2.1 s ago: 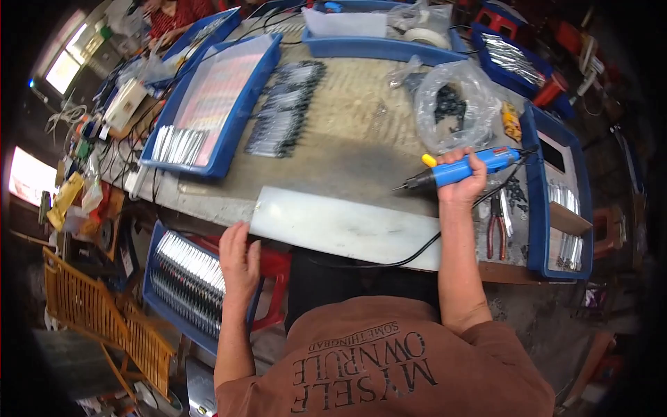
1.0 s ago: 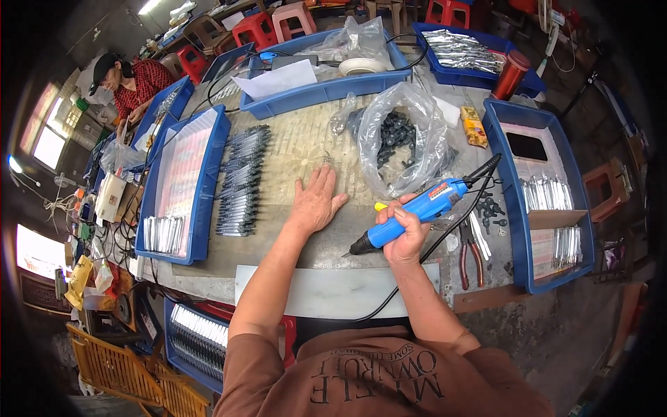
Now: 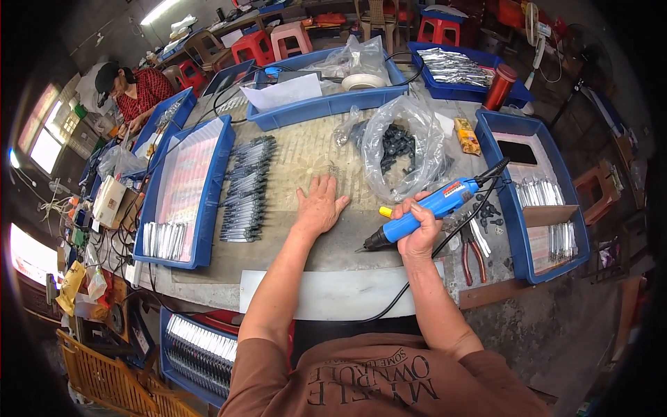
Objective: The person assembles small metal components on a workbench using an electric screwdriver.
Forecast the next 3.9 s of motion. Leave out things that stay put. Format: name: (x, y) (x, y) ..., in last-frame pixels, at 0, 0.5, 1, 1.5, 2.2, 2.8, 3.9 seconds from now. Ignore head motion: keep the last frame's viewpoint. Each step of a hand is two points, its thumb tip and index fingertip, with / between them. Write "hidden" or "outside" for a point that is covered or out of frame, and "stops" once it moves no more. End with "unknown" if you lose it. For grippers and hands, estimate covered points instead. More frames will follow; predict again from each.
left hand: (347, 197)/(333, 177) (345, 230)/(338, 201) (339, 247)/(328, 216) (340, 254)/(329, 225) (323, 255)/(303, 230) (327, 252)/(312, 228) (328, 249)/(314, 227)

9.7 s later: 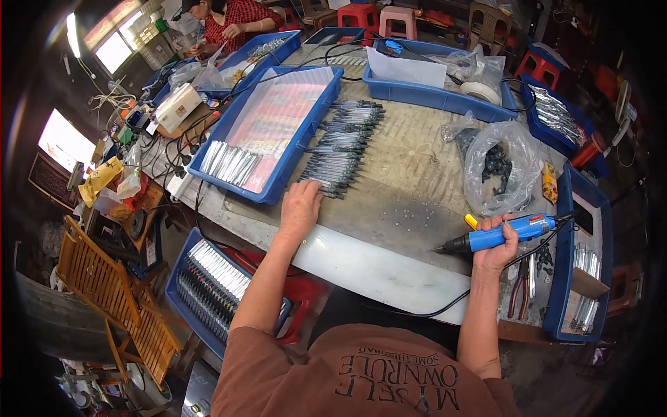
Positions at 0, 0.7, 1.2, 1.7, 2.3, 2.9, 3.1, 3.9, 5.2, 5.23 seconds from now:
blue electric screwdriver: (500, 235) (500, 234) (501, 235) (500, 234) (499, 234) (499, 234) (499, 234) (492, 211) (433, 166) (434, 166)
silver drafting compass with dark head: (321, 192) (322, 192) (328, 192) (359, 217) (364, 216) (373, 212) stops
left hand: (321, 196)/(320, 186) (322, 195)/(324, 186) (328, 201)/(331, 192) (356, 223)/(357, 214) (361, 222)/(361, 214) (372, 216)/(369, 209) (371, 217)/(369, 209) (377, 218)/(373, 211) (383, 221)/(379, 216) (383, 221)/(379, 216)

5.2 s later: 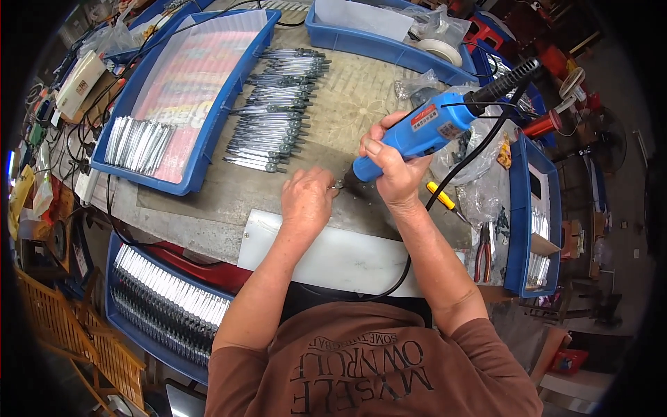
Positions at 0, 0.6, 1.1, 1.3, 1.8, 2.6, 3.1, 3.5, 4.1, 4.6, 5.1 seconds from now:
blue electric screwdriver: (414, 136) (396, 122) (417, 139) (444, 152) (464, 167) (462, 172) (449, 159) (437, 153) (416, 136) (400, 133) (475, 186)
silver drafting compass with dark head: (327, 190) (330, 189) (329, 189) (330, 190) (339, 200) stops
left hand: (333, 192)/(329, 186) (333, 191)/(332, 187) (330, 192)/(328, 187) (331, 193)/(328, 187) (342, 205)/(342, 197) (343, 201)/(341, 196) (343, 201)/(340, 196) (346, 201)/(342, 198) (346, 202)/(344, 199) (348, 200)/(346, 199) (341, 201)/(341, 194)
right hand: (374, 143)/(386, 119) (353, 138)/(364, 119) (364, 150)/(381, 124) (398, 152)/(415, 126) (428, 162)/(442, 139) (429, 168)/(442, 146) (411, 159)/(424, 139) (400, 156)/(412, 135) (375, 147)/(390, 127) (360, 150)/(374, 132) (462, 175)/(472, 161)

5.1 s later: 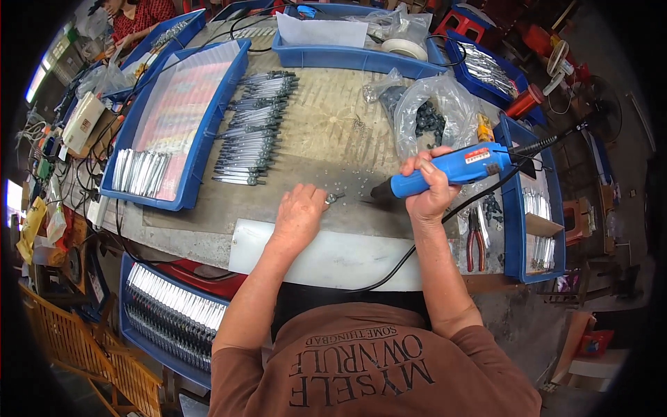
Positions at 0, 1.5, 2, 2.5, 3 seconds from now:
silver drafting compass with dark head: (324, 201) (302, 221) stops
silver drafting compass with dark head: (239, 180) (242, 183) (271, 193) (288, 190) (303, 176)
left hand: (323, 206)/(321, 199) (247, 190)/(246, 180) (273, 198)/(271, 191) (290, 196)/(289, 187) (303, 179)/(300, 173)
right hand: (426, 163)/(437, 147) (446, 169)/(451, 154) stops

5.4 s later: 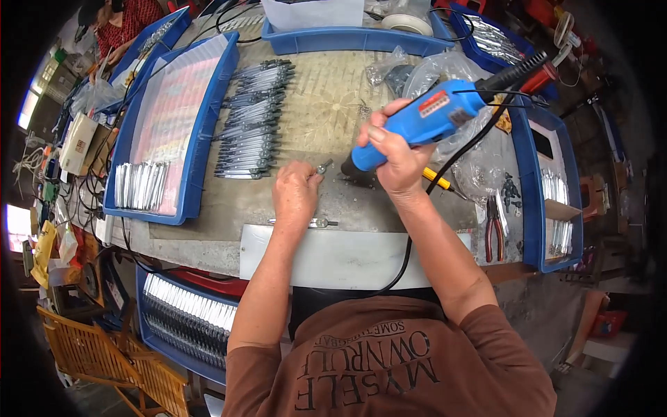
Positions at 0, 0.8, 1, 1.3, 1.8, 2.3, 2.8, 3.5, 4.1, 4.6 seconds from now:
blue electric screwdriver: (415, 123) (376, 106) (376, 106) (362, 103) (342, 96) (315, 88) (403, 112) (422, 126) (424, 131) (432, 135)
silver drafting compass with dark head: (315, 174) (319, 173) (319, 174) (319, 173) (320, 174) (316, 173) (322, 178) (327, 184) (327, 182) (323, 180)
left hand: (318, 178)/(312, 175) (322, 178)/(316, 174) (323, 179)/(316, 175) (323, 178)/(317, 175) (323, 178)/(318, 175) (322, 176)/(318, 174) (324, 181)/(320, 174) (330, 188)/(326, 184) (329, 186)/(325, 183) (324, 184)/(320, 178)
right hand: (375, 130)/(388, 105) (338, 115)/(348, 95) (339, 116)/(349, 95) (326, 117)/(336, 95) (307, 120)/(316, 100) (290, 123)/(299, 107) (355, 124)/(368, 100) (382, 132)/(394, 114) (388, 135)/(397, 114) (397, 137)/(408, 116)

